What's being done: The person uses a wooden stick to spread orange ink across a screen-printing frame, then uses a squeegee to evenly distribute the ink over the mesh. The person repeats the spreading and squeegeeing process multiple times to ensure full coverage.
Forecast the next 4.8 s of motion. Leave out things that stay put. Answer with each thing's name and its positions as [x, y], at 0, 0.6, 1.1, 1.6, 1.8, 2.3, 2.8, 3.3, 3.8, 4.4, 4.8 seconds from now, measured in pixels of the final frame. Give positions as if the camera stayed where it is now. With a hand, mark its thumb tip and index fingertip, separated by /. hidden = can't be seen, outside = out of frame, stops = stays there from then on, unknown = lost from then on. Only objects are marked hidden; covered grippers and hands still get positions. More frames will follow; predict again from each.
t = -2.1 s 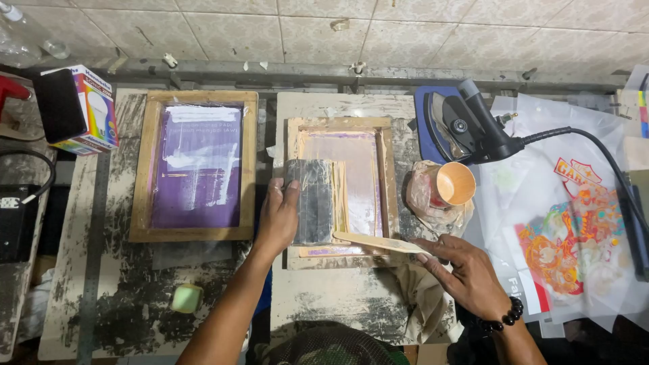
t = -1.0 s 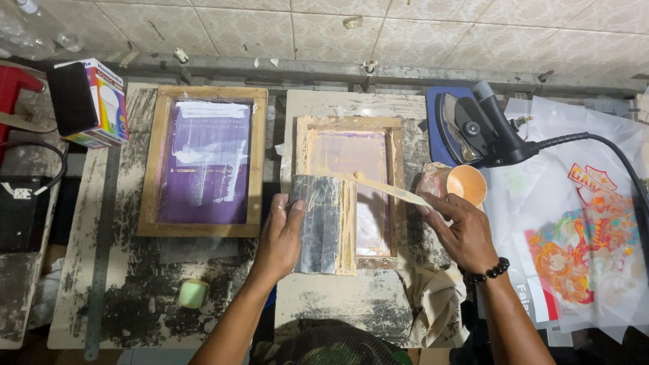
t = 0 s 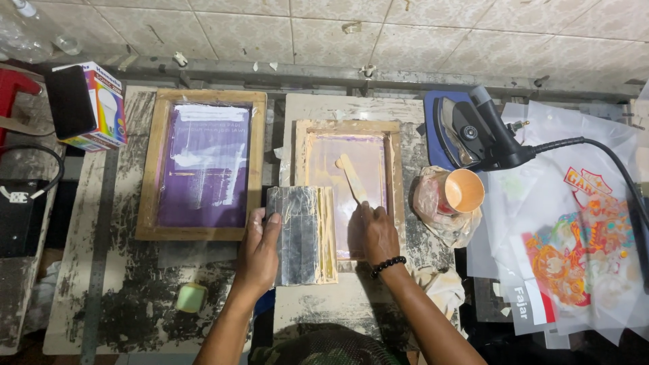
dark gray ink-stained squeegee: [301, 235] [307, 229] [318, 219] [322, 233] [320, 233] [326, 228] [334, 231] [339, 243] [345, 278] [311, 251] [290, 234]
flat wooden stick: [357, 189] [373, 210] [416, 224] [388, 197] [374, 185] [380, 219] [430, 286] [425, 276] [429, 236] [370, 206] [344, 183]
left hand: [276, 215]/[272, 211] [282, 207]/[279, 205] [318, 229]/[306, 205] [314, 247]/[312, 228] [312, 247]/[308, 229] [322, 246]/[312, 232] [321, 237]/[327, 240] [330, 260]/[328, 257] [330, 293]/[328, 292] [306, 275]/[296, 261] [257, 247]/[272, 244]
right hand: [373, 226]/[364, 206] [382, 252]/[377, 232] [452, 260]/[434, 247] [393, 226]/[395, 207] [375, 221]/[381, 192] [385, 261]/[386, 230] [475, 306]/[449, 296] [467, 296]/[444, 285] [473, 256]/[453, 240] [395, 221]/[391, 224] [360, 225]/[352, 206]

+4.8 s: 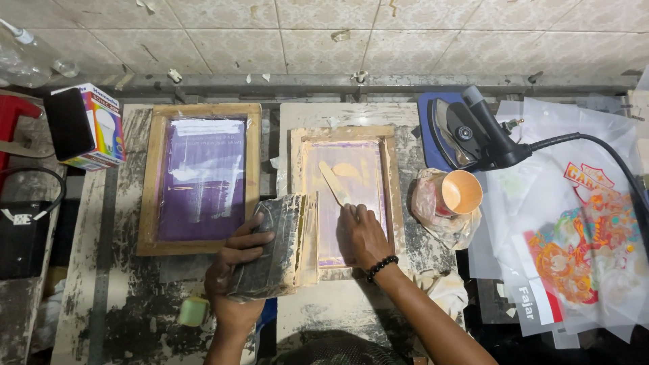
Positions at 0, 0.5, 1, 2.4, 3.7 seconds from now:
dark gray ink-stained squeegee: [278, 246] [285, 249] [284, 254] [314, 246] [308, 246]
flat wooden stick: [338, 191] [349, 212] [368, 204] [366, 220] [367, 221]
left hand: [245, 261]/[260, 257] [248, 261]/[267, 263] [255, 270]/[266, 265] [310, 259]/[300, 250] [303, 256]/[291, 251]
right hand: [356, 231]/[346, 213] [366, 258]/[357, 232] [382, 218]/[382, 235] [397, 265]/[391, 234] [403, 270]/[399, 244]

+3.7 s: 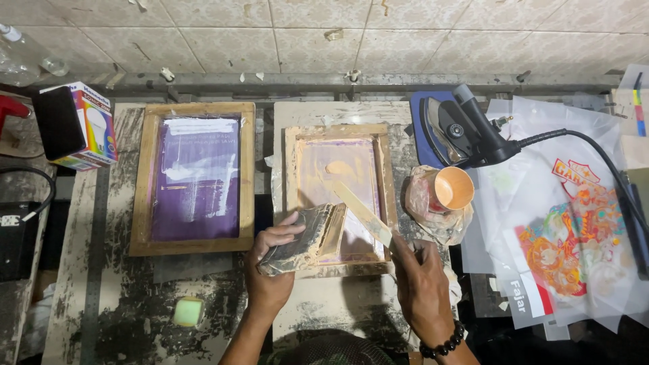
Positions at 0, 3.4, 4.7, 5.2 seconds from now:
dark gray ink-stained squeegee: [306, 239] [368, 128] [333, 188] [335, 174]
flat wooden stick: [364, 215] hidden [459, 207] [459, 207]
right hand: [400, 263]/[396, 237] [379, 146]/[390, 138] [347, 185]/[336, 173] [351, 173]/[345, 173]

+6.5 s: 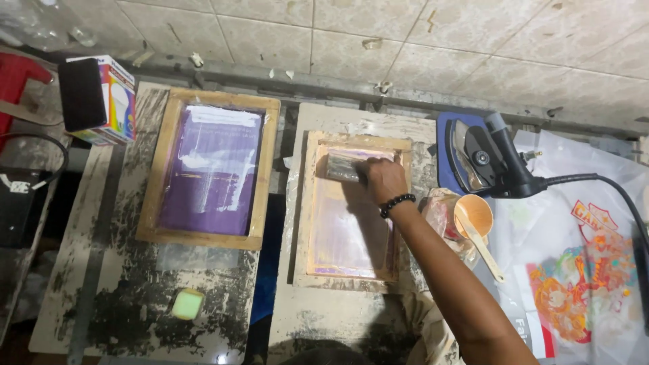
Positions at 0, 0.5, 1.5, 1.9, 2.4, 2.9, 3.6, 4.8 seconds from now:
dark gray ink-stained squeegee: [351, 169] [352, 178] [349, 203] [349, 205] [346, 186] [349, 184] [343, 199] [342, 213]
left hand: [315, 215]/[311, 226] outside [322, 229]/[318, 228] [323, 230]/[320, 231] [324, 230]/[320, 232] [323, 230]/[319, 232] [323, 231]/[319, 233] [320, 231]/[314, 239]
right hand: [372, 174]/[364, 179] [368, 184]/[361, 181] [367, 206]/[366, 211] [364, 212]/[365, 214] [358, 194]/[360, 197] [359, 191]/[355, 189] [355, 207]/[355, 211] [357, 221]/[358, 227]

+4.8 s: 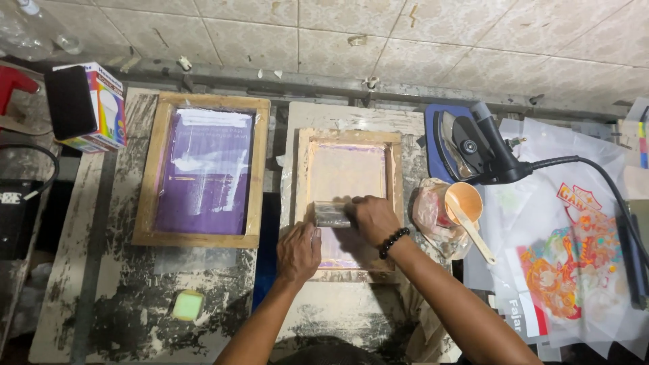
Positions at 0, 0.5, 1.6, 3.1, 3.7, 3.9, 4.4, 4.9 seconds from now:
dark gray ink-stained squeegee: [339, 213] [345, 206] [344, 202] [338, 172] [350, 164] [372, 168] [414, 192] [439, 175]
wooden screen frame with orange ink: [349, 205] [349, 205] [349, 205] [349, 205] [349, 205] [349, 205] [348, 204] [364, 191]
left hand: [318, 231]/[313, 240] [320, 231]/[315, 238] [320, 229]/[315, 236] [320, 230]/[314, 238] [324, 233]/[316, 240] [335, 264]/[325, 253] [321, 281]/[324, 266] [328, 247]/[327, 231]
right hand: [354, 219]/[355, 225] [356, 210]/[358, 213] [354, 207]/[350, 203] [357, 174]/[355, 180] [364, 184]/[361, 168] [373, 188]/[375, 174] [411, 204]/[416, 188] [430, 192]/[440, 176]

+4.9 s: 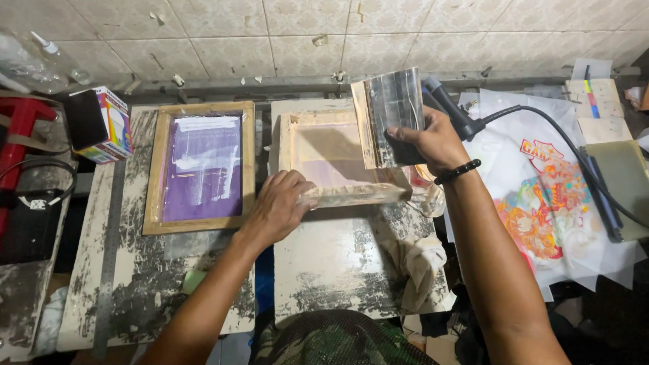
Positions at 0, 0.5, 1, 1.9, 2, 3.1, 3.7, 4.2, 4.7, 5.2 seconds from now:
dark gray ink-stained squeegee: [389, 119] [365, 144] [326, 155] [321, 155] [321, 176] [329, 179] [329, 176] [326, 173] [328, 163] [328, 155]
wooden screen frame with orange ink: [342, 159] [337, 181] stops
left hand: [312, 203]/[310, 190] [320, 248]/[318, 239] [316, 206]/[303, 191] [312, 205]/[298, 189] [312, 206]/[298, 189] [310, 207]/[298, 189] [309, 207]/[299, 187] [308, 205]/[297, 187] [306, 203]/[297, 188] [302, 202]/[301, 202]
right hand: [385, 133]/[392, 120] [363, 157]/[369, 145] [338, 160]/[332, 157] [330, 161]/[330, 160] [333, 180]/[333, 181] [342, 183]/[340, 182] [340, 177]/[337, 177] [342, 178]/[341, 178] [332, 168]/[333, 169] [343, 156]/[343, 154]

